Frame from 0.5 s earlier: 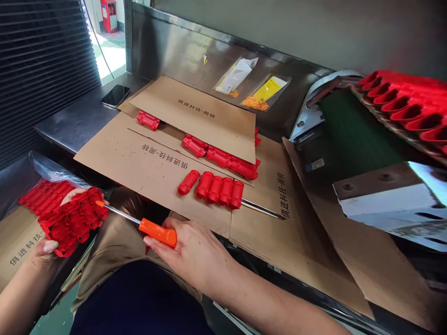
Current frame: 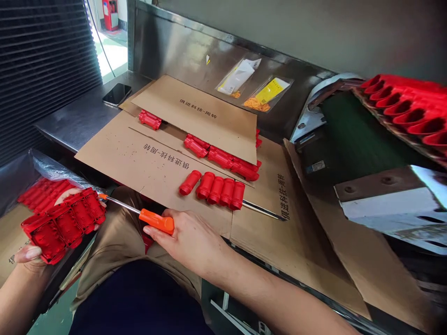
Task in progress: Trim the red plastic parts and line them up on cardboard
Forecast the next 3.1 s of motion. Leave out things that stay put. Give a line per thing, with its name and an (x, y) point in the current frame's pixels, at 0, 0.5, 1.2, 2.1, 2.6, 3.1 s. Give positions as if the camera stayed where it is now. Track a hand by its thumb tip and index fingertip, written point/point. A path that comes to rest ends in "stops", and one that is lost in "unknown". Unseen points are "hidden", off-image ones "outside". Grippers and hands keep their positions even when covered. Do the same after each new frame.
bunch of four red plastic parts: (69, 220) (62, 219) (68, 218) (81, 222) (75, 222) (62, 216)
orange air blow gun: (156, 221) (154, 241) (160, 248) (187, 234) (186, 232) (185, 230)
right hand: (146, 228)/(163, 233) (142, 250)/(163, 251) (148, 255)/(166, 256) (178, 232)/(180, 245) (174, 232)/(180, 242) (174, 232)/(178, 239)

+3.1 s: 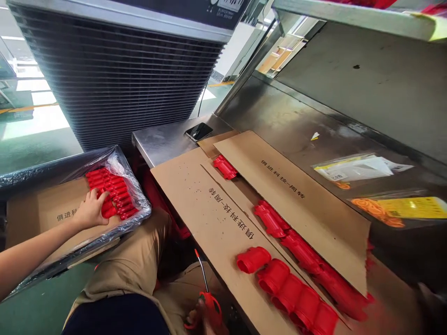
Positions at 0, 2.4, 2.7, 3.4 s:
bunch of four red plastic parts: (281, 282) (295, 299) (297, 304) (280, 288)
orange air blow gun: (210, 303) (204, 302) (208, 308) (199, 298)
left hand: (114, 216)/(112, 192) (271, 316)/(328, 297) (275, 306)/(329, 304) (281, 319)/(278, 253)
right hand: (196, 295)/(195, 305) (200, 287)/(197, 282) (201, 292)/(198, 285) (194, 288)/(191, 286)

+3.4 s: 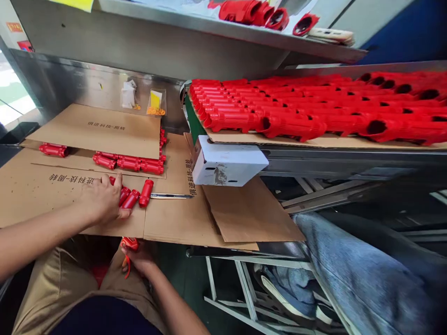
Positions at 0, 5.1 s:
right hand: (120, 245)/(122, 246) (156, 16)/(158, 3)

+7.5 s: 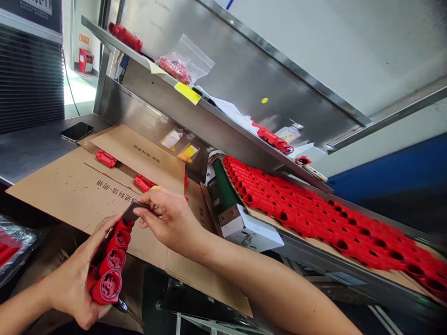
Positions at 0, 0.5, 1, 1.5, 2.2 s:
bunch of four red plastic parts: (114, 259) (110, 254) (112, 256) (110, 250) (108, 246)
flat dark metal blade: (135, 210) (128, 224) (130, 225) (123, 242) (125, 241)
left hand: (99, 295)/(120, 219) (102, 288)/(117, 213) (104, 288)/(120, 215) (106, 285)/(116, 211) (106, 279)/(114, 208)
right hand: (133, 209)/(135, 212) (130, 223)/(130, 224) (129, 226)/(130, 226) (126, 242)/(124, 242) (127, 244)/(126, 243)

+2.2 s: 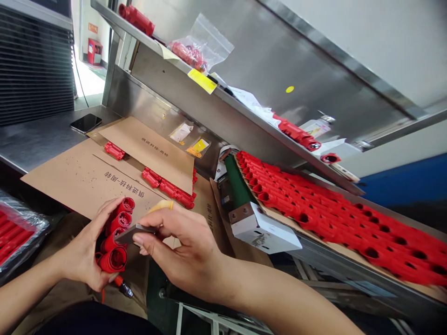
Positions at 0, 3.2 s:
left hand: (113, 267)/(122, 200) (71, 144)/(69, 136)
right hand: (135, 236)/(134, 235) (176, 124)/(168, 127)

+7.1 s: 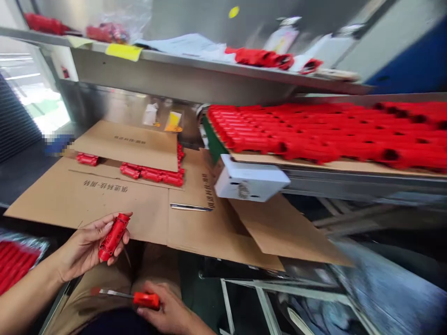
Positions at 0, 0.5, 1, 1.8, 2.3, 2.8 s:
single red plastic part: (114, 236) (61, 248) (58, 249) (53, 248) (79, 256) (111, 265)
orange air blow gun: (145, 300) (123, 292) (120, 286) (116, 294) (252, 331) (281, 292)
left hand: (112, 226)/(126, 219) (70, 245)/(73, 234) (63, 244)/(73, 232) (59, 244)/(69, 233) unknown
right hand: (137, 306)/(140, 296) (113, 299)/(124, 302) (110, 296)/(123, 297) (110, 306)/(121, 303) (232, 307)/(234, 305) (272, 272)/(276, 275)

